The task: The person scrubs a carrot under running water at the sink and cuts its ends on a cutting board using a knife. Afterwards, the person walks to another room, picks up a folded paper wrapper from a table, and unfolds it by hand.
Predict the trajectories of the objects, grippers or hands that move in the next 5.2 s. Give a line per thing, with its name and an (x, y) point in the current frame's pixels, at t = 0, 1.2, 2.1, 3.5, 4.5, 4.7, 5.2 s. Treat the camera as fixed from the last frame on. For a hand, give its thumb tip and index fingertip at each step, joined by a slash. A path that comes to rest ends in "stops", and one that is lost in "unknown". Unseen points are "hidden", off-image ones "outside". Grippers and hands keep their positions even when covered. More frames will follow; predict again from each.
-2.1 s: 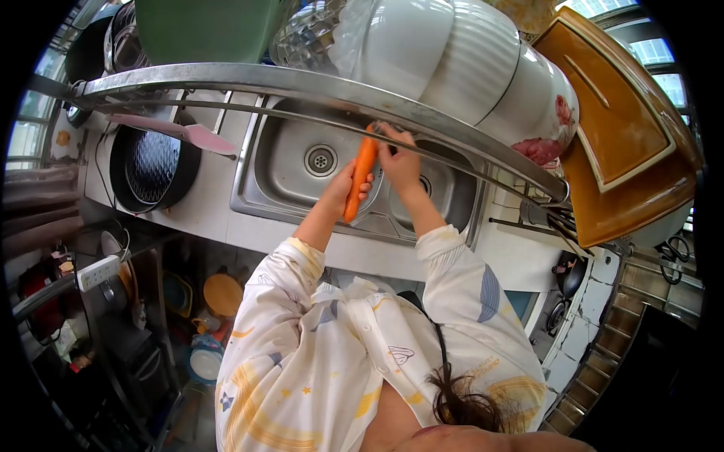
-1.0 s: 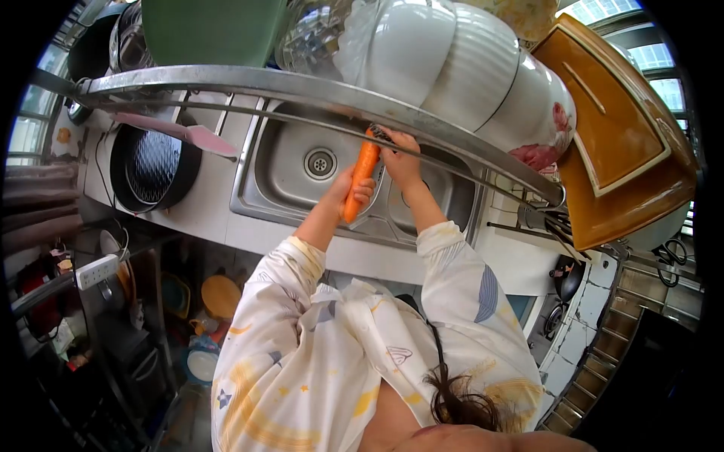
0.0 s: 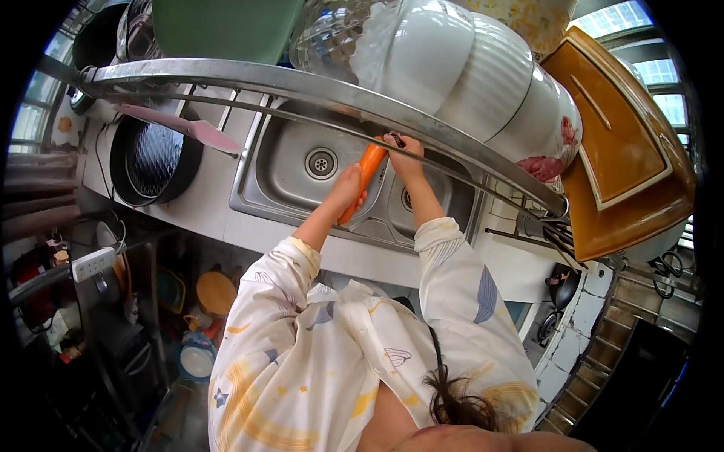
orange carrot: (364, 175) (370, 153) (369, 168) (360, 175) (368, 168) (366, 164) (361, 166)
steel wool scrubber: (394, 140) (388, 173) (373, 150) (362, 162) (400, 149) (386, 145) (356, 163)
left hand: (357, 166)/(368, 175) (369, 160)/(370, 153) (362, 156)/(372, 156) (352, 163)/(367, 173) (372, 188)/(360, 170) (367, 188)/(355, 170) (366, 188)/(360, 166)
right hand: (384, 146)/(385, 140) (401, 165)/(382, 159) (379, 154)/(372, 143) (369, 163)/(365, 157) (410, 126)/(406, 123) (384, 138)/(383, 131) (369, 159)/(365, 151)

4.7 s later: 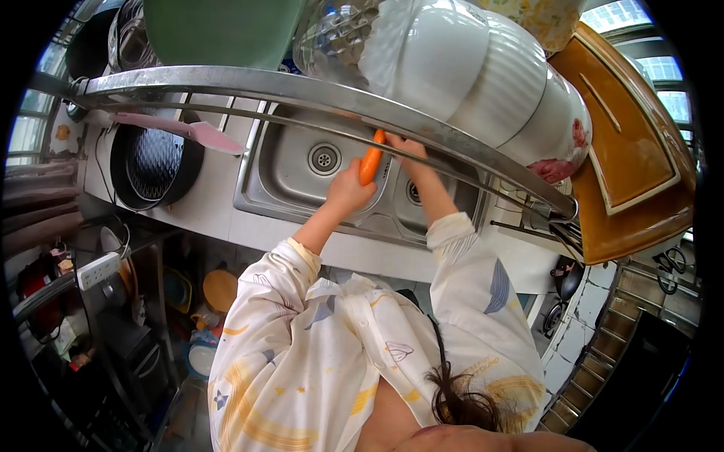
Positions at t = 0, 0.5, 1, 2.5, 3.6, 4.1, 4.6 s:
orange carrot: (371, 160) (366, 162) (373, 164) (373, 155) (369, 178) stops
steel wool scrubber: (390, 140) (361, 159) (382, 135) (360, 164) (399, 137) (379, 141) (387, 150)
left hand: (373, 184)/(360, 166) (371, 184)/(365, 161) (378, 191)/(373, 172) (374, 183)/(364, 161) (370, 190)/(375, 179) (376, 192)/(374, 167) (372, 195)/(369, 162)
right hand: (388, 133)/(387, 126) (374, 155)/(369, 147) (383, 148)/(377, 142) (374, 164)/(369, 156) (394, 126)/(394, 133) (377, 153)/(373, 144) (378, 140)/(377, 146)

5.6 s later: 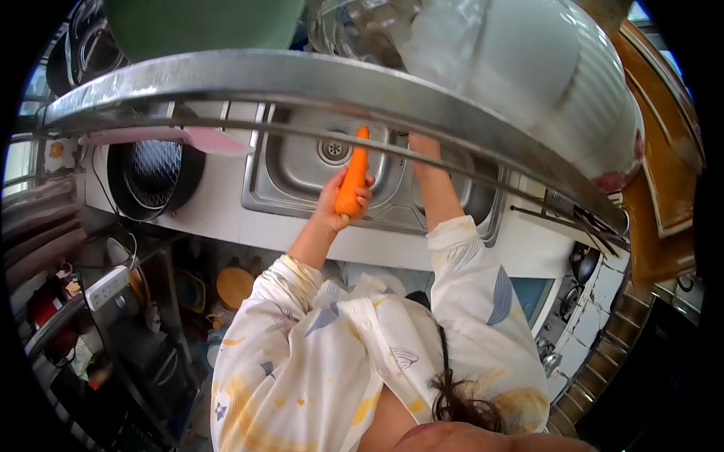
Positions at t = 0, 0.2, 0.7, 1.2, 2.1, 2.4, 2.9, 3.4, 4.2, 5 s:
orange carrot: (355, 175) (357, 181) hidden hidden (386, 130) (392, 120) (366, 133) (378, 121) (350, 159) (342, 177)
metal faucet handle: hidden hidden hidden hidden hidden (441, 111) (412, 114) (445, 115) stops
left hand: (346, 169)/(368, 169) (349, 168)/(364, 174) (402, 93)/(408, 96) (433, 73)/(439, 74) (372, 112)/(379, 111) (377, 107)/(386, 110) (355, 115)/(363, 115) (371, 107)/(381, 110) (347, 145)/(353, 151) (341, 166)/(354, 166)
right hand: (407, 124)/(411, 117) (405, 127)/(409, 120) (484, 176)/(490, 167) (576, 179)/(591, 182) (439, 122)/(449, 112) (443, 124)/(445, 112) (417, 107)/(414, 106) (442, 123)/(450, 116) (456, 150)/(454, 142) (438, 264)/(454, 247)

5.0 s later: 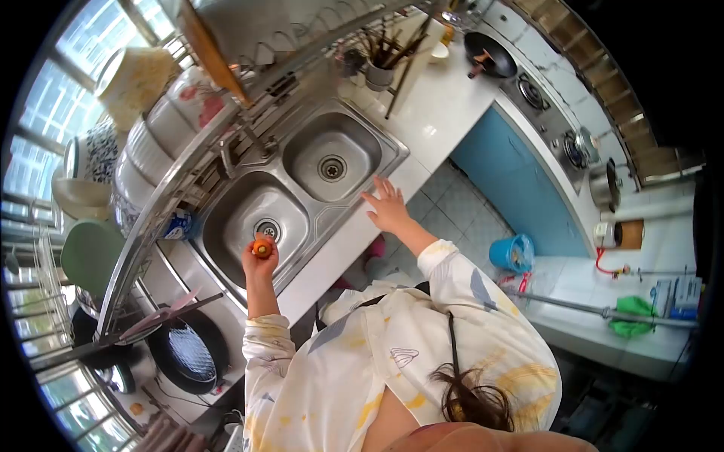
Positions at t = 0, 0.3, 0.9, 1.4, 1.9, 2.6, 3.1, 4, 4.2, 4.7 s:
orange carrot: (262, 245) (263, 240) (324, 225) (320, 200) (313, 190) (367, 155) (394, 146) (382, 156) (381, 158) (377, 161)
white cutting board: (416, 56) (416, 56) (416, 56) (416, 56) (416, 56) (416, 56) (416, 56) (423, 42) (435, 42) (451, 93)
left hand: (254, 242)/(261, 233) (256, 235)/(263, 227) (309, 224)/(315, 218) (314, 206)/(321, 193) (306, 191)/(314, 184) (363, 158)/(363, 146) (394, 148)/(389, 140) (381, 161)/(378, 148) (379, 161)/(377, 150) (375, 163)/(373, 153)
right hand: (370, 214)/(363, 193) (446, 249)/(446, 232) (468, 207)/(468, 200) (417, 176)/(418, 154) (373, 170)/(355, 161) (439, 101)/(431, 94) (417, 17)/(402, 8) (434, 10)/(419, 5) (457, 23)/(443, 14) (503, 102)/(497, 97)

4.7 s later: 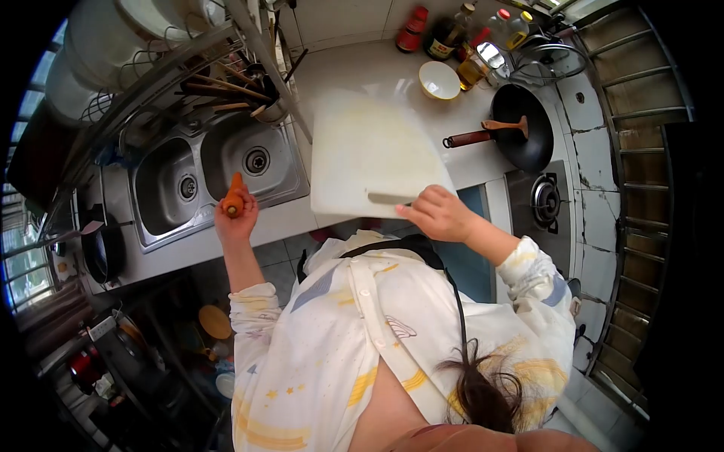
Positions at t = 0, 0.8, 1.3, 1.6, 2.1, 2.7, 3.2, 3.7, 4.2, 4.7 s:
orange carrot: (234, 197) (236, 192) (245, 179) (239, 184) (237, 181) (246, 174) (262, 178) (307, 179) (319, 164) (321, 167)
black wok: (521, 128) (521, 128) (521, 128) (521, 128) (521, 128) (521, 128) (521, 128) (535, 137) (574, 180) (573, 203)
wooden spatula: (506, 125) (506, 125) (506, 125) (506, 125) (506, 125) (506, 125) (506, 125) (530, 150) (569, 194) (566, 214)
left hand: (226, 200)/(239, 185) (229, 195)/(242, 183) (236, 181)/(251, 170) (232, 184)/(246, 172) (230, 183)/(243, 171) (238, 175)/(254, 166) (256, 178)/(270, 170) (306, 177)/(318, 171) (319, 159)/(329, 156) (319, 163)/(330, 161)
right hand: (419, 216)/(401, 207) (411, 214)/(409, 207) (458, 350)/(378, 352) outside outside (364, 213)/(355, 219) (478, 141)/(466, 138) (522, 189)/(524, 196) (553, 241)/(551, 237) (544, 245)/(546, 242)

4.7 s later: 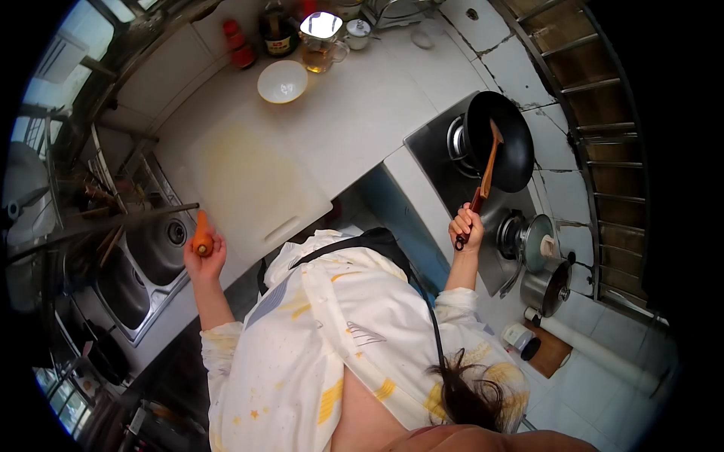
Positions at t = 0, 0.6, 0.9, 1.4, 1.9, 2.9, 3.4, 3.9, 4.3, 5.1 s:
orange carrot: (203, 234) (175, 261) (164, 283) (209, 263) (219, 244) (228, 184) (234, 183) (222, 185) stops
cleaver with wooden handle: hidden hidden hidden outside outside (246, 116) (264, 156) stops
left hand: (193, 236)/(205, 226) (169, 267)/(173, 256) (156, 285)/(161, 278) (205, 268)/(209, 260) (216, 249)/(220, 243) (247, 203)/(222, 193) (261, 207)/(239, 192) (257, 206)/(229, 195) stops
right hand: (469, 210)/(469, 205) (417, 273)/(423, 273) (384, 153)/(384, 140) outside outside (228, 103)/(234, 85) (293, 205)/(286, 192) unknown

